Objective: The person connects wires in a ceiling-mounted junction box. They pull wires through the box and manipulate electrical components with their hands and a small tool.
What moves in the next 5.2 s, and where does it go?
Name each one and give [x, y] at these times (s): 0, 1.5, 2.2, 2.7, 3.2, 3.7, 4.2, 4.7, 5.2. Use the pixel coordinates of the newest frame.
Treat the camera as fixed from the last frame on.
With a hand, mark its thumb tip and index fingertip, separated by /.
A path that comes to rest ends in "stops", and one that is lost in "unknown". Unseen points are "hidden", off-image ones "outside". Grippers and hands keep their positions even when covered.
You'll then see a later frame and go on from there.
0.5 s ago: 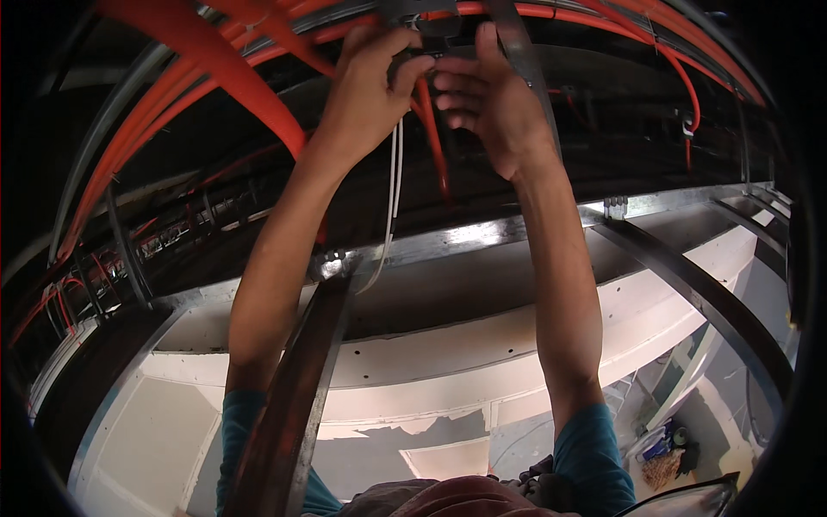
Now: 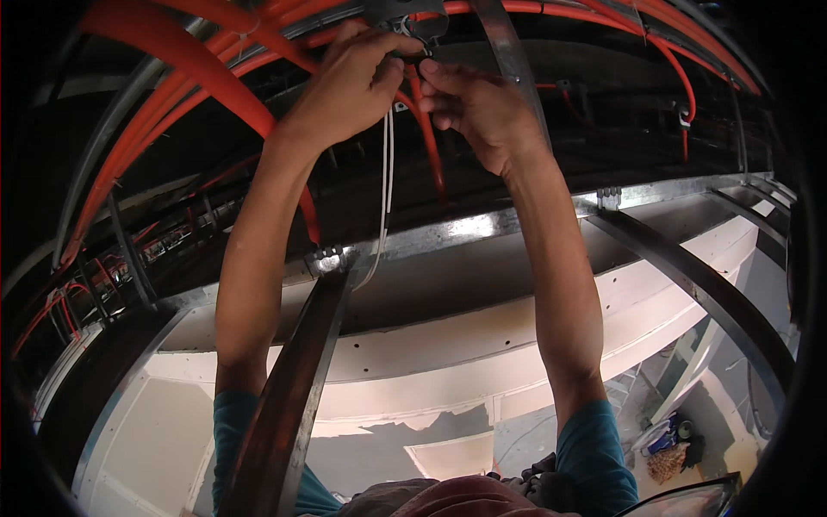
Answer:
left hand: [402, 62]/[418, 48] [416, 50]/[414, 42] [412, 71]/[415, 60] [420, 32]/[412, 41] [414, 70]/[408, 57] [411, 61]/[403, 38] [399, 57]/[396, 49] [403, 76]/[410, 48] [386, 48]/[380, 52]
right hand: [427, 66]/[420, 78] [428, 56]/[433, 45] [427, 66]/[431, 54] [429, 63]/[431, 51] [435, 63]/[437, 43] [434, 59]/[440, 34] [430, 62]/[434, 43] [427, 69]/[432, 56] [423, 65]/[424, 61]

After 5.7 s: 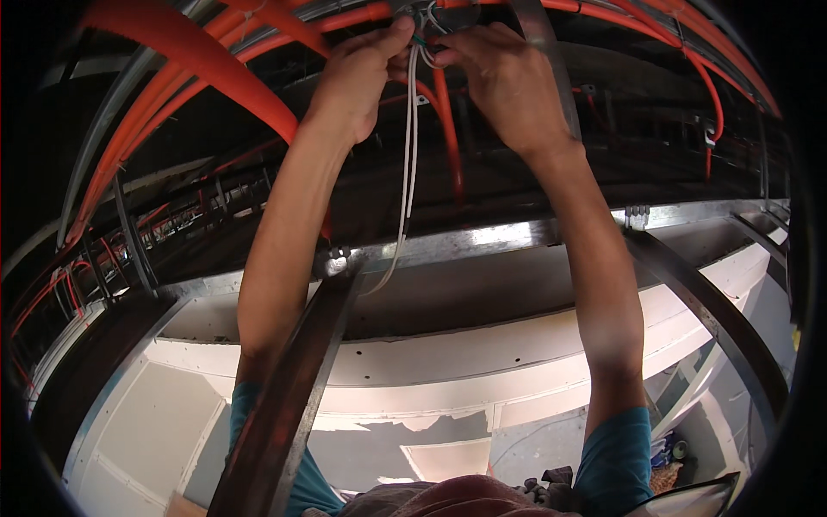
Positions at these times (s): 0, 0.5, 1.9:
left hand: [406, 22]/[419, 41] [426, 72]/[437, 78] [439, 94]/[434, 94]
right hand: [453, 57]/[447, 47] [460, 42]/[453, 14] [438, 66]/[433, 50]

